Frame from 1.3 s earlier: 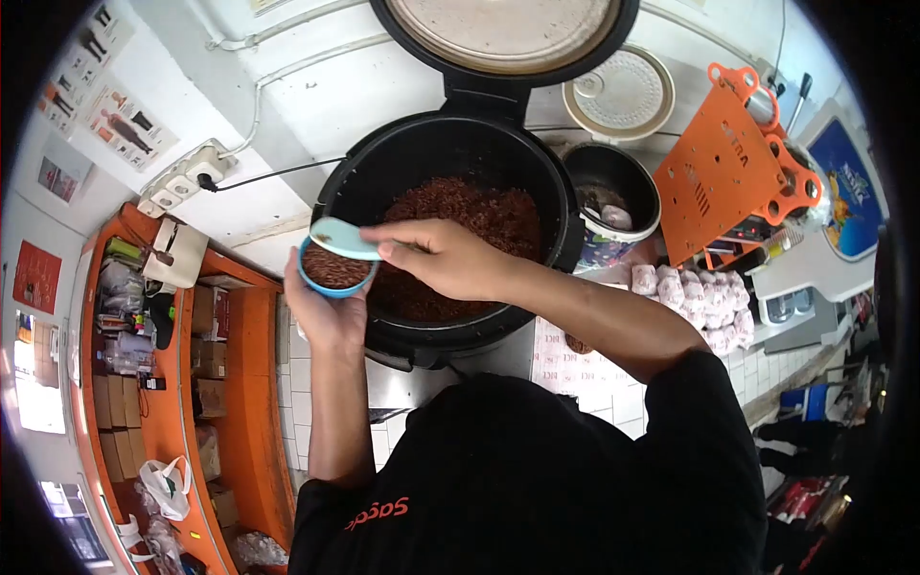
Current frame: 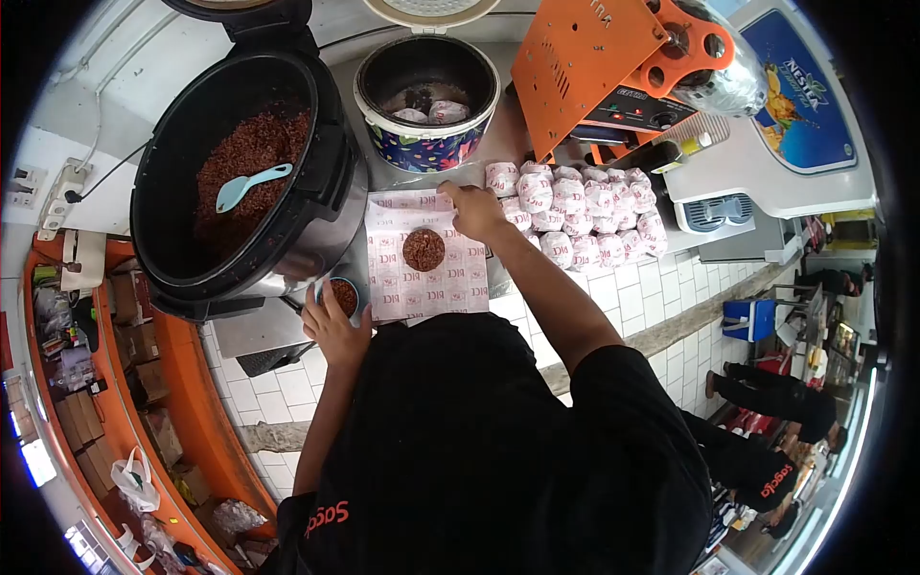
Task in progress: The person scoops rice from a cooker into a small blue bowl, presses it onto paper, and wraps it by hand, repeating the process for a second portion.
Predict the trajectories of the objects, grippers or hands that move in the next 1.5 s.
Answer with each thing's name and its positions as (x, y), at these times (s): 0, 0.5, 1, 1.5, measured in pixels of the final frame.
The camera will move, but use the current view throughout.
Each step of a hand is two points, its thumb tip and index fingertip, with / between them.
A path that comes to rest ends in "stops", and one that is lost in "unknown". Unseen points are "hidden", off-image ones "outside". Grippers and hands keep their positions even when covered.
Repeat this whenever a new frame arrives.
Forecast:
left hand: (361, 306)/(323, 279) (390, 250)/(416, 235) (393, 280)/(414, 251) (425, 313)/(419, 256)
right hand: (459, 215)/(450, 210) (469, 255)/(448, 240) (479, 243)/(482, 205) (474, 270)/(503, 237)

